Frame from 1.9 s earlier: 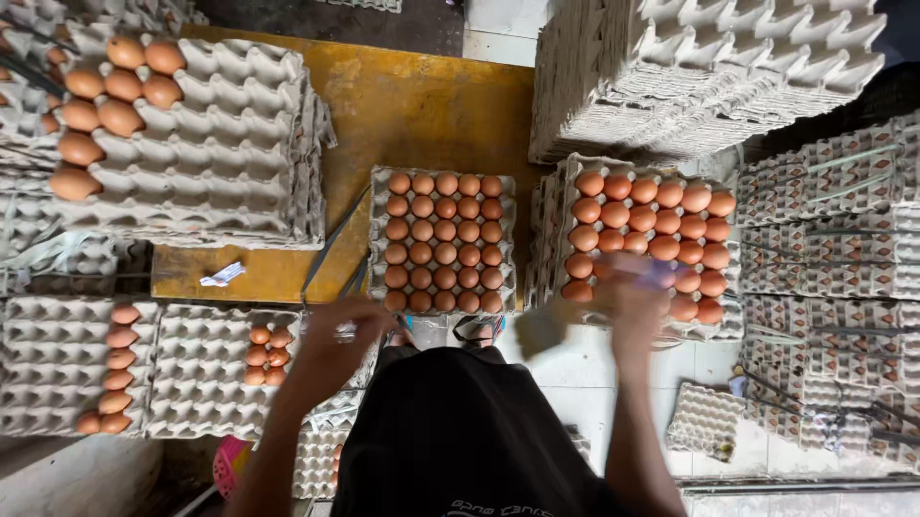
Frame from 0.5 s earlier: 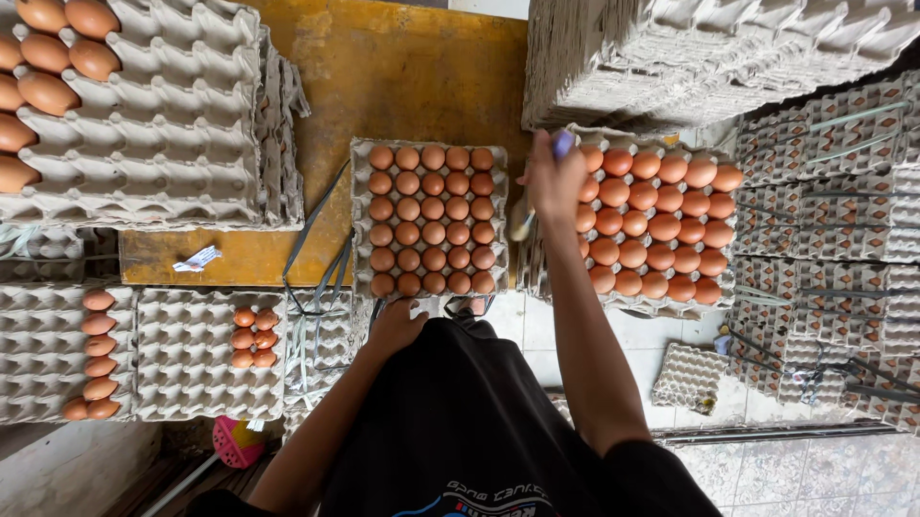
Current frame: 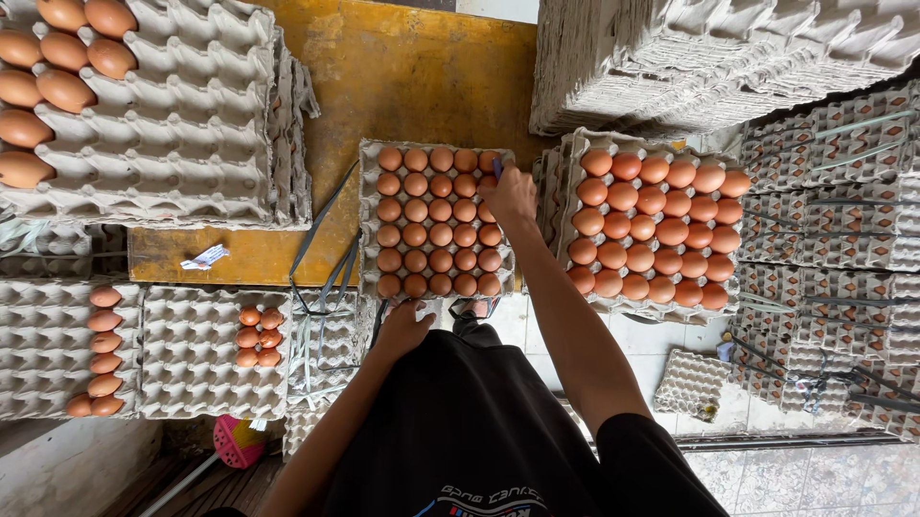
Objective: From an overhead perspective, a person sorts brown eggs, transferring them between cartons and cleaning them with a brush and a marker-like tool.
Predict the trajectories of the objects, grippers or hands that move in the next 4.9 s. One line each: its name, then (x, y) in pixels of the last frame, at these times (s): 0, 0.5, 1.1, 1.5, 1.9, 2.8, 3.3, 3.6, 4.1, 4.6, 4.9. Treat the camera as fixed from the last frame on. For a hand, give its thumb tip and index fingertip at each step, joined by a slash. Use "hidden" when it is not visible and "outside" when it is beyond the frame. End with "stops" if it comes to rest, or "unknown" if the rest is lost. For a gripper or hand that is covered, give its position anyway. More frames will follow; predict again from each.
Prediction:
paintbrush with purple-tipped handle: (506, 190) (528, 215) (522, 170) (486, 149) (500, 271) (438, 242) (417, 212) (386, 141) (502, 273) (387, 251) (393, 225)
left hand: (440, 320)/(428, 312) (441, 318)/(428, 311) (444, 324)/(434, 317) (444, 321)/(435, 312) (443, 320)/(434, 312) (431, 313)/(428, 311) (415, 327)/(414, 322) (419, 319)/(415, 311) (424, 317)/(421, 309) stops
right hand: (485, 196)/(504, 176) (508, 169)/(512, 183) (523, 142)/(522, 183) (475, 142)/(482, 150) (500, 276)/(496, 282) (431, 239)/(436, 242) (415, 216)/(428, 229) (376, 144)/(391, 151) (503, 287)/(501, 283) (385, 259)/(404, 262) (391, 237)/(404, 238)

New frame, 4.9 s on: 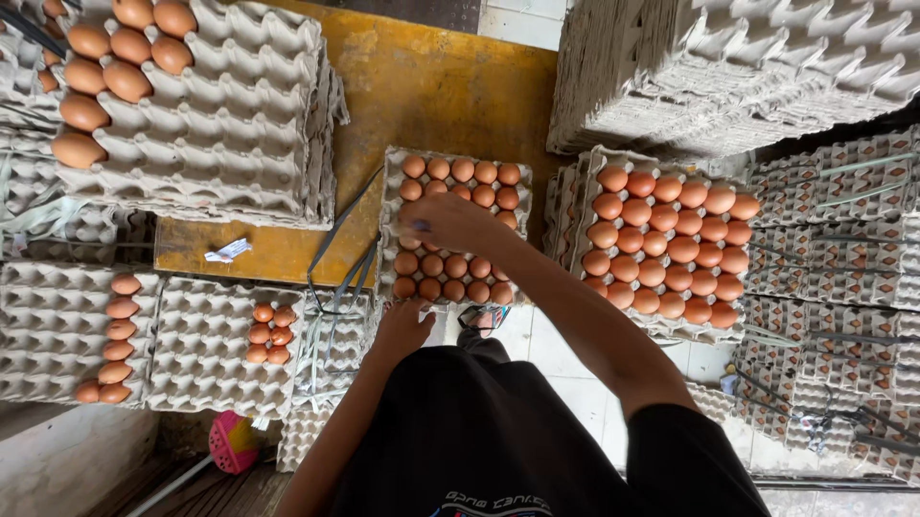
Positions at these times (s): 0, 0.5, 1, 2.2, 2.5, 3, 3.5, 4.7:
paintbrush with purple-tipped handle: (414, 227) (510, 207) (439, 167) (489, 203) (526, 179) (440, 160) (543, 262) (519, 187)
left hand: (437, 318)/(431, 311) (417, 282)/(400, 272) (423, 253)/(402, 247) (420, 249)/(405, 230) (422, 254)/(402, 234) (422, 252)/(407, 238) (417, 250)/(401, 226) (423, 175)/(417, 154)
right hand: (411, 238)/(424, 241) (509, 218)/(514, 217) (448, 180)/(441, 172) (491, 208)/(496, 194) (515, 195)/(519, 191) (432, 172)/(439, 165) (538, 231)/(532, 225) (503, 208)/(524, 193)

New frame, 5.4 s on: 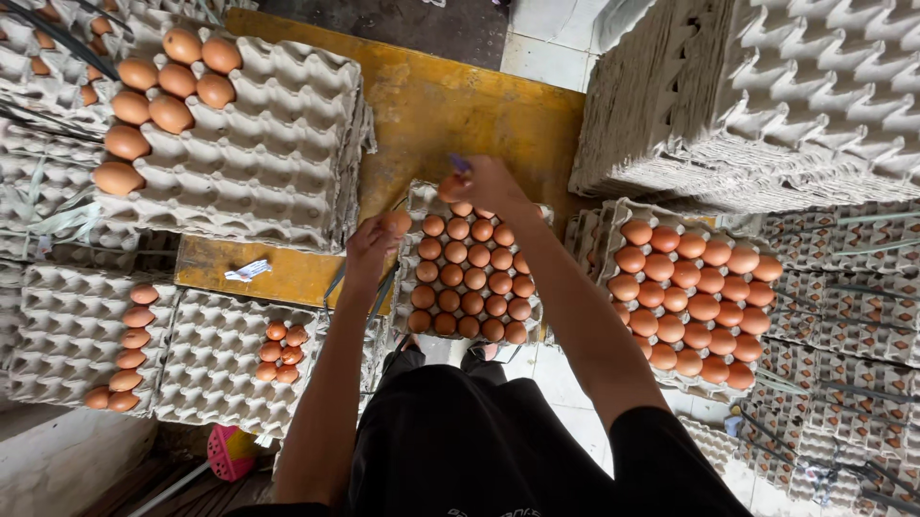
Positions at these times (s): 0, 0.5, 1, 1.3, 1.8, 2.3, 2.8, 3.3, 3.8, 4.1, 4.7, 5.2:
paintbrush with purple-tipped handle: (489, 184) (482, 196) (598, 275) (599, 304) (556, 309) (541, 261) (535, 244) (550, 309) (543, 329) (542, 310) (546, 324) (647, 402)
cardboard tray full of brown eggs: (476, 266) (476, 266) (476, 266) (476, 266) (473, 268) (473, 265) (475, 265) (476, 267) (471, 267) (474, 263) (470, 270) (527, 313)
brown egg: (451, 187) (435, 199) (443, 201) stops
brown egg: (397, 223) (388, 238) (531, 242) (616, 256) (781, 283) stops
left hand: (394, 234)/(392, 224) (390, 251)/(387, 241) (533, 252)/(522, 235) (530, 250)/(531, 226) (409, 243)/(384, 232) (405, 250)/(400, 262) (407, 255)/(402, 264) (415, 263)/(400, 254) (400, 278)/(386, 259) (413, 240)/(400, 247) (413, 246)/(401, 253) (426, 286)/(429, 282)
right hand: (445, 207)/(457, 189) (433, 210)/(444, 202) (582, 223)/(597, 238) (592, 268)/(582, 285) (548, 270)/(542, 271) (533, 261)/(542, 248) (527, 245)/(538, 239) (550, 269)/(553, 260) (547, 284)/(553, 275) (540, 266)/(549, 272) (546, 280)/(546, 282) (637, 335)/(629, 322)

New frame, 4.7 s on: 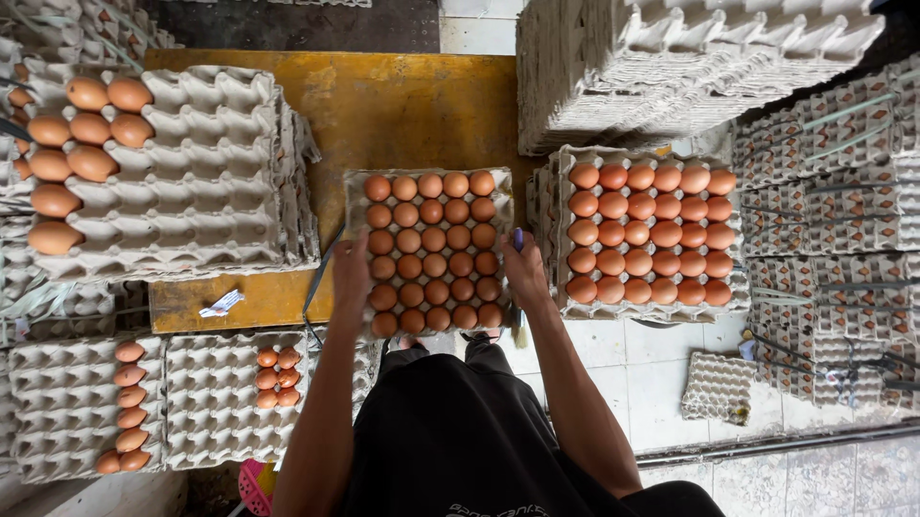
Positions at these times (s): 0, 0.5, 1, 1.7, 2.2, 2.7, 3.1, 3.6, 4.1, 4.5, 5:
paintbrush with purple-tipped handle: (519, 287) (616, 334) (758, 312) (784, 274) (650, 222) (485, 191) (493, 202) (494, 203) (496, 202) (496, 200) (454, 252)
cardboard tray full of brown eggs: (431, 251) (481, 275) (652, 245) (667, 230) stops
left hand: (365, 239)/(359, 250) (368, 269)/(376, 267) (613, 216)/(569, 221) (603, 242)/(558, 233) (450, 324)/(448, 321) (460, 335)/(447, 334) (415, 345)/(412, 348) (403, 348)/(401, 352) (402, 349)/(401, 354) (402, 350)/(401, 356) (425, 332)/(421, 335)
right hand: (508, 243)/(511, 247) (589, 270)/(584, 261) (741, 248)/(732, 244) (794, 227)/(767, 230) (722, 214)/(692, 231) (468, 196)/(479, 199) (470, 217)/(475, 206) (470, 218)/(475, 208) (471, 217)/(474, 206) (468, 218)/(472, 203) (470, 232)/(473, 256)

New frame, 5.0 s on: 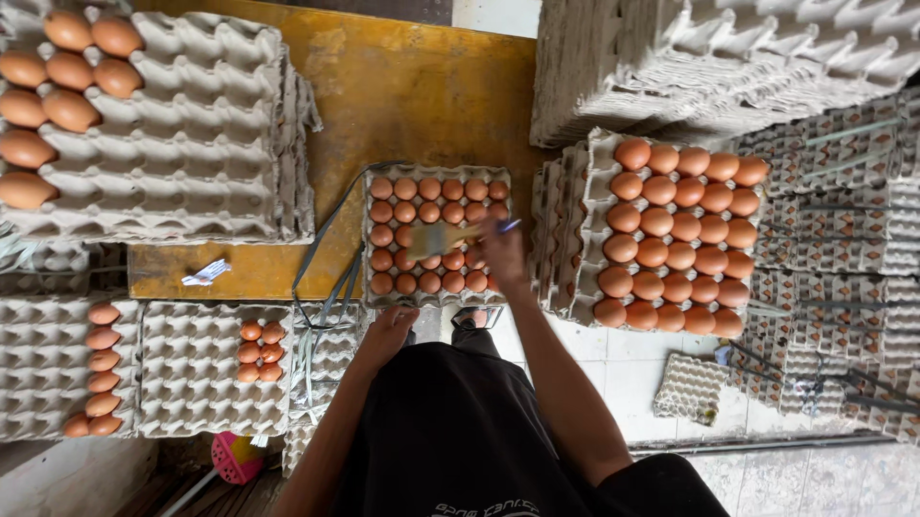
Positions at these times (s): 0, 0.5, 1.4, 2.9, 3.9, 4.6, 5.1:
paintbrush with purple-tipped handle: (457, 236) (440, 247) stops
brown egg: (497, 190) (497, 190) (480, 193) (447, 218) stops
brown egg: (476, 190) (476, 190) (476, 190) (476, 190) (476, 190) (476, 190) (457, 187)
left hand: (420, 315)/(414, 317) (440, 276)/(433, 280) (421, 246)/(422, 245) (422, 262)/(419, 260) (421, 266)/(420, 265) stops
right hand: (476, 217)/(476, 242) (476, 252)/(491, 247) (478, 207)/(482, 191) (475, 202)/(489, 175) (472, 202)/(479, 183) (473, 202)/(480, 182) (460, 203)/(455, 187)

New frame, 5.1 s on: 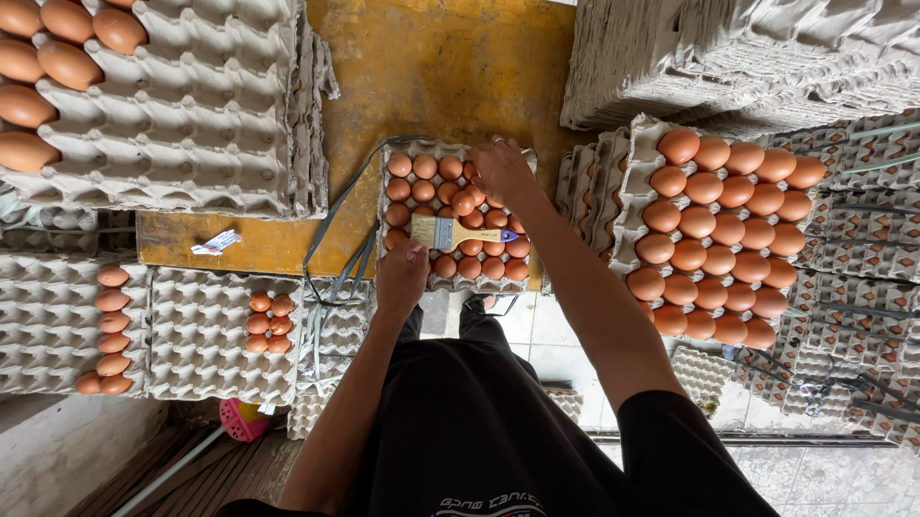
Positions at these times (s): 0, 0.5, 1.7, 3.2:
brown egg: (473, 169) (492, 201) (487, 207) (487, 207)
right hand: (475, 188)/(471, 170) (488, 217)/(501, 201) (491, 180)/(498, 162) (492, 176)/(496, 167)

